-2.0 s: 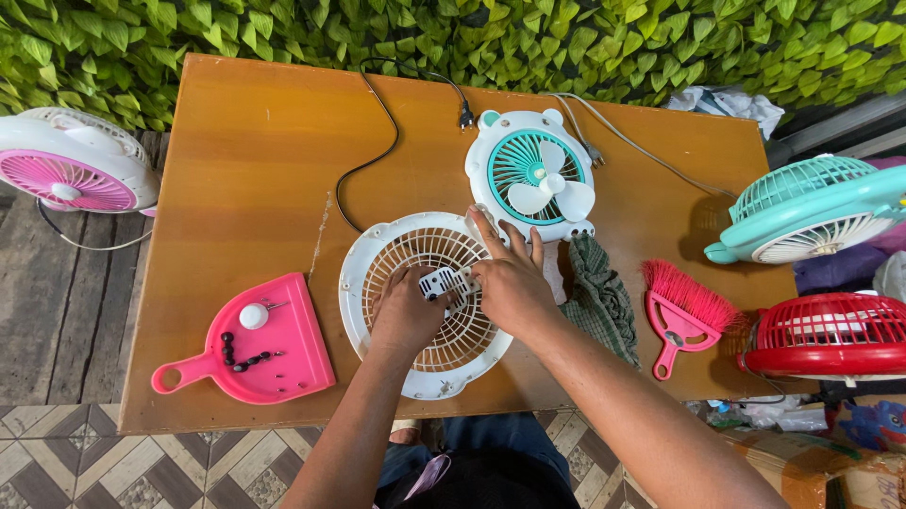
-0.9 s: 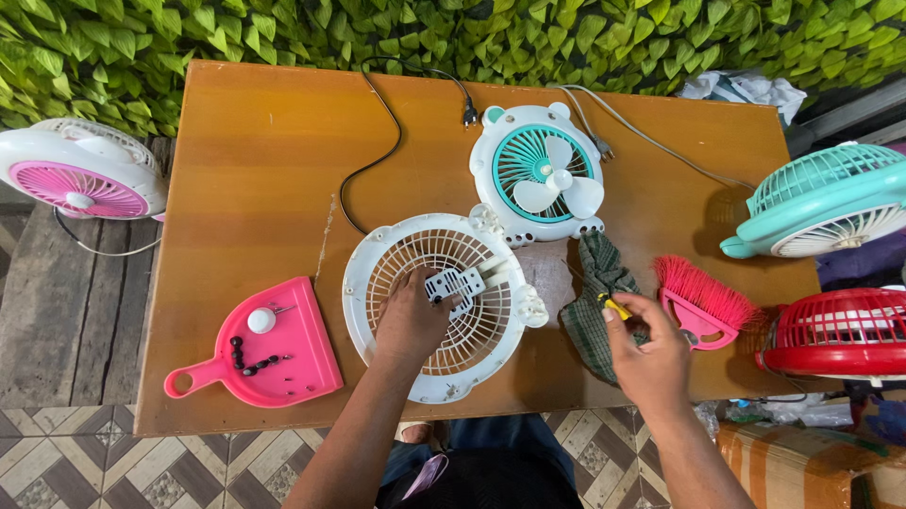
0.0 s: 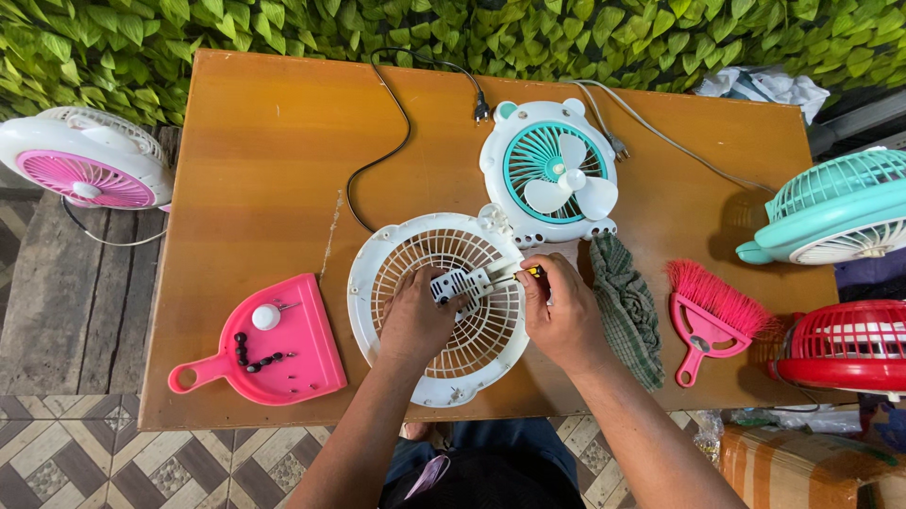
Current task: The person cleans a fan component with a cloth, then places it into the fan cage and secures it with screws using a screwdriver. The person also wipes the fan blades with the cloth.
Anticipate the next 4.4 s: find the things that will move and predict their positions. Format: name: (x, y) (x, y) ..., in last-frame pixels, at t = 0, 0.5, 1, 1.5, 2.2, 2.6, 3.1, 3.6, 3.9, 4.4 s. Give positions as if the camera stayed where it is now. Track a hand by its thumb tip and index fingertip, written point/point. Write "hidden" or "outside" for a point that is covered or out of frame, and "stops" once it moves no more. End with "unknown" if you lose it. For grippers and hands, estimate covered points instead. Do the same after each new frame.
yellow and black screwdriver: (525, 273) (513, 276) (495, 282) hidden hidden hidden (505, 273) (592, 350) (577, 358) (576, 362)
left hand: (464, 300)/(438, 276) (464, 299)/(439, 276) (465, 301)/(436, 274) (464, 301)/(438, 272) (464, 302)/(438, 272) (464, 299)/(437, 272) (460, 298)/(434, 271) (381, 341)/(374, 318) (239, 326)/(238, 318) (266, 309)/(260, 303)
right hand: (520, 276)/(527, 266) (507, 282)/(514, 269) (495, 272)/(507, 260) (497, 281)/(513, 278) (492, 277)/(500, 262) (496, 275)/(503, 262) (515, 270)/(523, 273) (604, 356)/(597, 344) (576, 362)/(574, 353) (573, 365)/(573, 354)

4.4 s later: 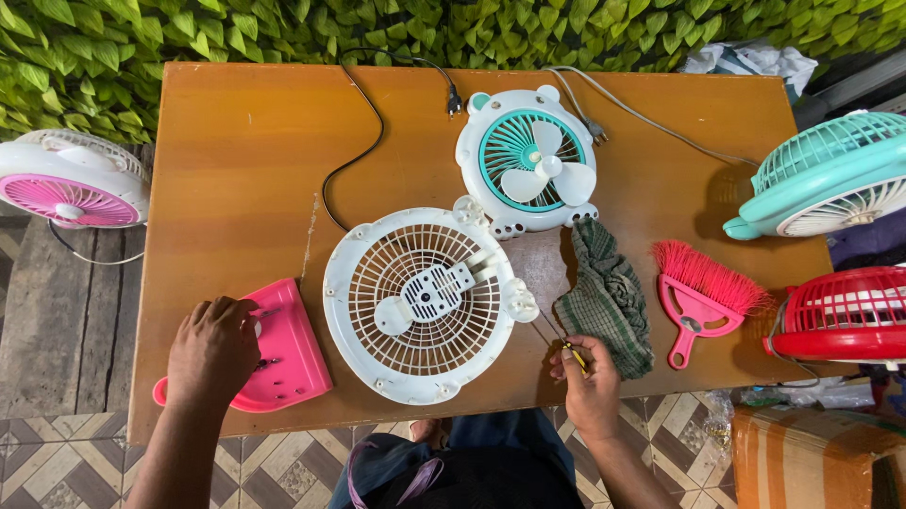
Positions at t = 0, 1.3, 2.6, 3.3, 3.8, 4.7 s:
yellow and black screwdriver: (569, 349) (484, 318) hidden hidden hidden (501, 266)
left hand: (252, 319)/(247, 313) (430, 314)/(435, 313) (442, 308)/(418, 260) (441, 310)/(420, 261) (443, 309)/(420, 260) (449, 308)/(420, 260)
right hand: (566, 352)/(566, 341) (485, 329)/(485, 316) (467, 271)/(469, 268) (466, 267)/(469, 266) (462, 271)/(464, 267) (492, 269)/(501, 261)

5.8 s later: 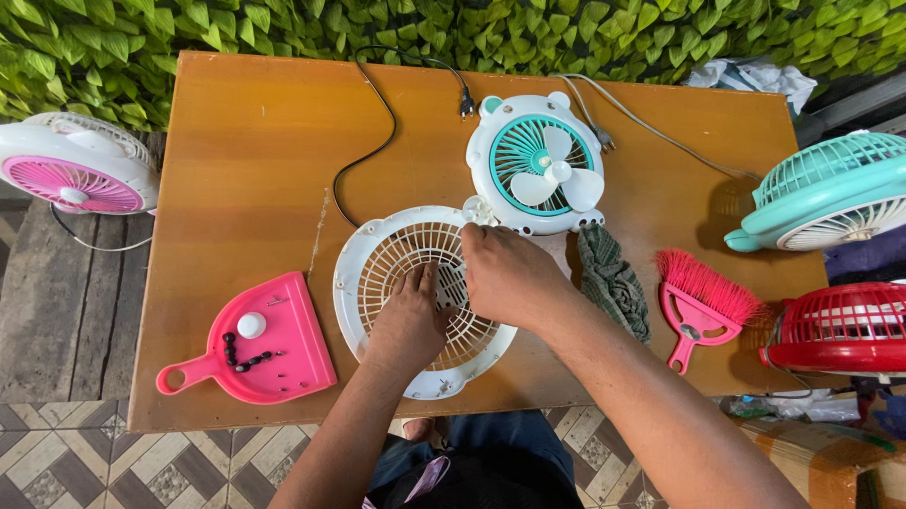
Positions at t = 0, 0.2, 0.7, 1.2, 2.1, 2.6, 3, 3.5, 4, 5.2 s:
yellow and black screwdriver: hidden hidden hidden hidden hidden hidden (551, 256) (569, 340) (555, 337) (589, 346)
left hand: (452, 311)/(428, 262) (451, 312)/(426, 262) (452, 313)/(426, 264) (451, 312)/(425, 262) (453, 312)/(426, 263) (454, 313)/(430, 263) (453, 307)/(424, 259) (279, 325)/(279, 315) (266, 299)/(258, 306) (397, 338)/(400, 336)
right hand: (469, 262)/(478, 241) (463, 259)/(483, 252) (478, 259)/(475, 237) (468, 256)/(476, 236) (471, 266)/(483, 266) (474, 253)/(489, 252) (560, 262)/(556, 249) (577, 342)/(569, 337) (560, 346)/(552, 342) (582, 349)/(575, 341)

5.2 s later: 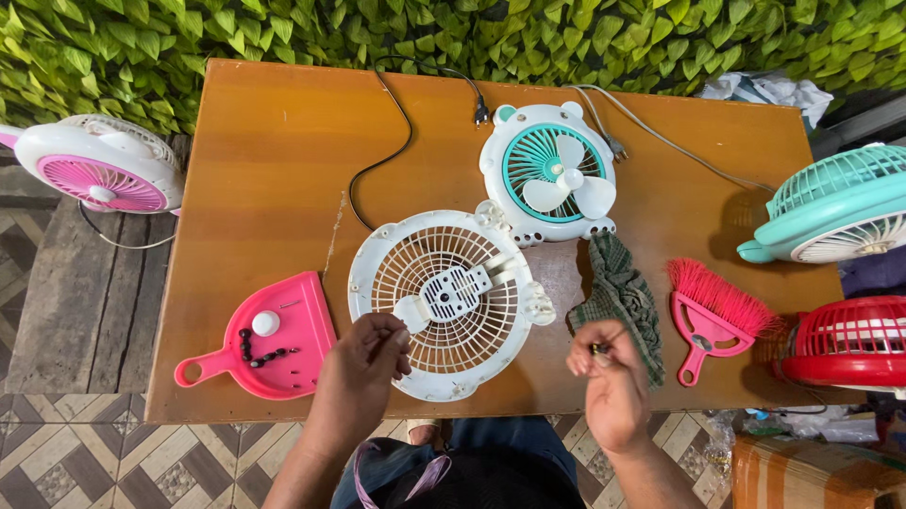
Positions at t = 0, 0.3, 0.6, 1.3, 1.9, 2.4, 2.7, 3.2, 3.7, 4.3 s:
yellow and black screwdriver: (595, 348) (430, 308) (419, 308) (420, 310) (394, 341) (391, 343) (395, 344) (452, 280) (438, 318) (438, 313)
left hand: (404, 337)/(406, 335) (402, 322)/(408, 327) (396, 317)/(405, 326) (396, 314)/(407, 329) (350, 340)/(369, 359) (363, 344)/(385, 359) (360, 344)/(383, 348) (362, 343)/(381, 346) (380, 341)/(390, 342) (381, 342)/(393, 339)
right hand: (588, 350)/(581, 342) (411, 335)/(415, 324) (407, 325)/(408, 311) (406, 323)/(409, 312) (410, 320)/(410, 328) (405, 327)/(409, 325) (412, 323)/(408, 327) (459, 298)/(455, 278) (431, 325)/(438, 316) (432, 321)/(438, 310)

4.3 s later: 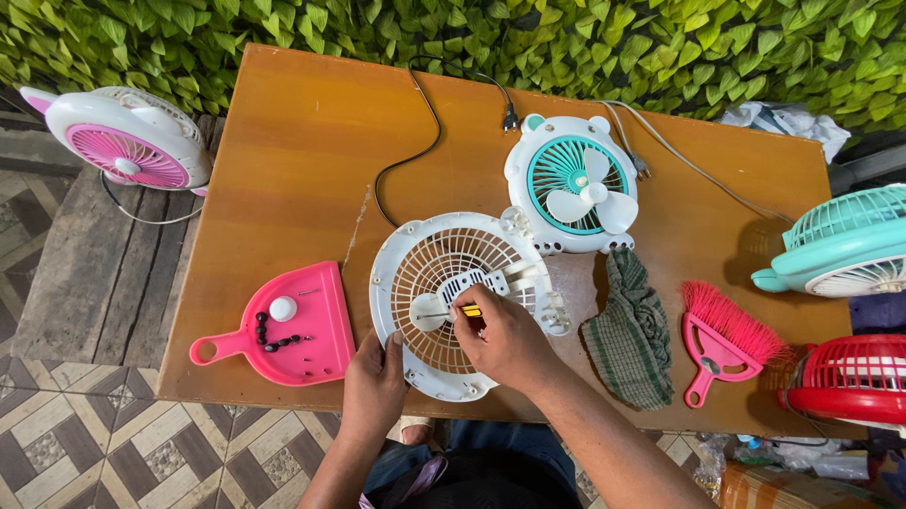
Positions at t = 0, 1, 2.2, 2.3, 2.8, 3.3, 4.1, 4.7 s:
yellow and black screwdriver: (460, 311) hidden hidden hidden hidden hidden (580, 356) (584, 355)
left hand: (399, 335)/(409, 333) (396, 334)/(405, 340) (397, 339)/(404, 344) (397, 338)/(405, 343) (395, 338)/(401, 346) (392, 336)/(397, 345) (285, 310)/(287, 303) (394, 323)/(385, 317)
right hand: (454, 318)/(461, 308) (409, 324)/(420, 317) (411, 333)/(417, 300) (409, 334)/(396, 282) (417, 327)/(414, 284) (417, 325)/(425, 317) (580, 361)/(577, 349) (583, 358)/(577, 348)

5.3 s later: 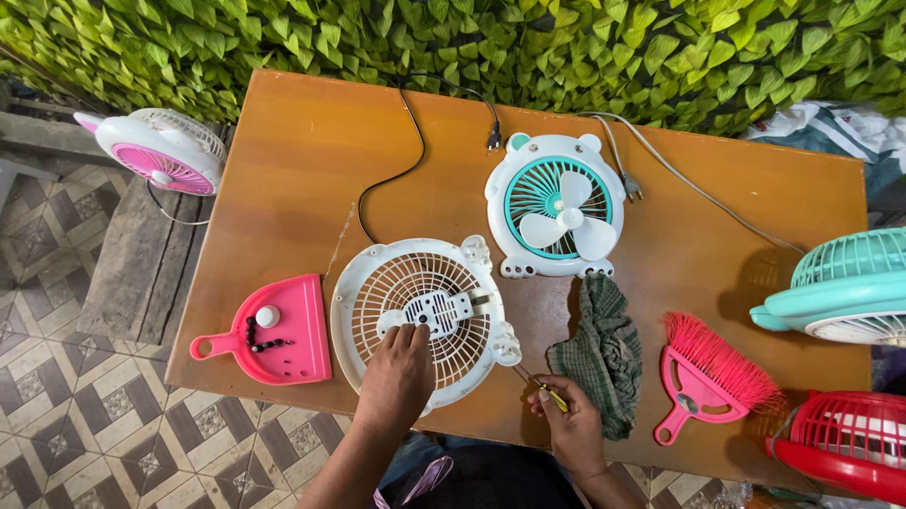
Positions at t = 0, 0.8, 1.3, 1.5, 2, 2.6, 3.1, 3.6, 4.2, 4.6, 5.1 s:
yellow and black screwdriver: (546, 390) (560, 390) (608, 372) (592, 374) (469, 334) (456, 340) hidden hidden hidden hidden hidden
left hand: (420, 358)/(422, 346) (417, 343)/(395, 319) (436, 360)/(437, 348) (440, 350)/(439, 340) (367, 348)/(295, 343) (365, 365)/(351, 360) (363, 366)/(348, 363) stops
right hand: (543, 393)/(539, 380) (560, 397)/(553, 383) (612, 382)/(612, 366) (594, 381)/(594, 366) (463, 342)/(470, 330) (452, 348)/(460, 337) (423, 353)/(437, 338) (420, 358)/(425, 348) (428, 349)/(407, 329) (431, 352)/(417, 335) (417, 354)/(404, 329)

